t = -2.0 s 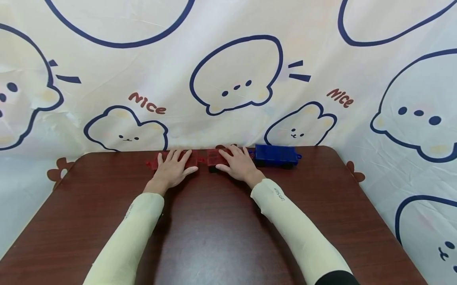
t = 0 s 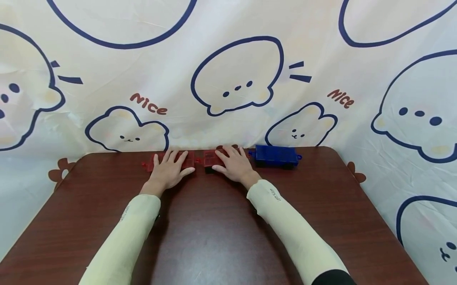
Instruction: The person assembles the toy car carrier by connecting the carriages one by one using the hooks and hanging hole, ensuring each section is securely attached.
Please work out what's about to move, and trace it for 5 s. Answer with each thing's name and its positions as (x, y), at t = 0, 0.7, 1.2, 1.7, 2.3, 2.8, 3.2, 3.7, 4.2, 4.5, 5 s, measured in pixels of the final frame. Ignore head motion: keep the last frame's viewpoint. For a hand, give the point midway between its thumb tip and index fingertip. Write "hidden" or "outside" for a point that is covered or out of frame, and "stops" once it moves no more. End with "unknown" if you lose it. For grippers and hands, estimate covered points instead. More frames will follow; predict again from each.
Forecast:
right hand: (210, 159) (210, 158) (212, 157) (218, 154) (227, 151) (235, 149) (241, 149) (248, 151) (255, 152) (259, 153) unknown

